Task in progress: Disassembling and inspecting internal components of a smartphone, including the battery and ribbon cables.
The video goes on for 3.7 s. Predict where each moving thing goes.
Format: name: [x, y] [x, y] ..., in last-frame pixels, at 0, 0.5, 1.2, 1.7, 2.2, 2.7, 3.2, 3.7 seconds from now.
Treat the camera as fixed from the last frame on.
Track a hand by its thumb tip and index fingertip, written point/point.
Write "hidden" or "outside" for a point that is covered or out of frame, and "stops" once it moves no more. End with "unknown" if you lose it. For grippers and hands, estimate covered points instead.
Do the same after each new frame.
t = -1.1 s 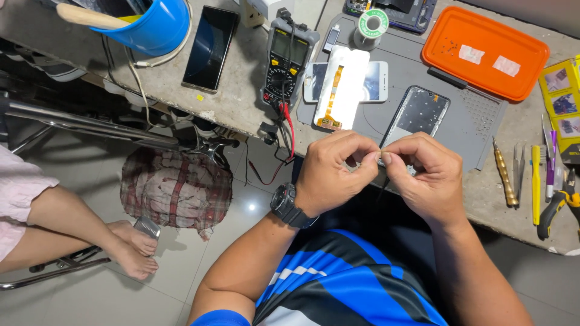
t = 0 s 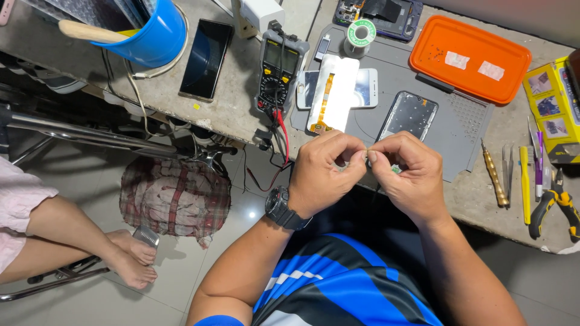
small metallic phone component: [367, 157] [370, 147] [373, 155] [378, 159] [378, 161] [378, 163] [381, 166] [385, 165]
left hand: [363, 152]/[365, 155] [361, 155]/[366, 146] [368, 151]/[373, 150] [371, 157]/[379, 159] [373, 159]/[381, 161] [372, 161]/[379, 166] [377, 161]/[379, 167] [377, 163]/[384, 164]
right hand: [373, 151]/[370, 152] [380, 145]/[375, 145] [379, 154]/[383, 130] [386, 156]/[390, 144] [383, 157]/[381, 158] [385, 160]/[384, 166] [386, 161]/[385, 168] [385, 159]/[384, 163]

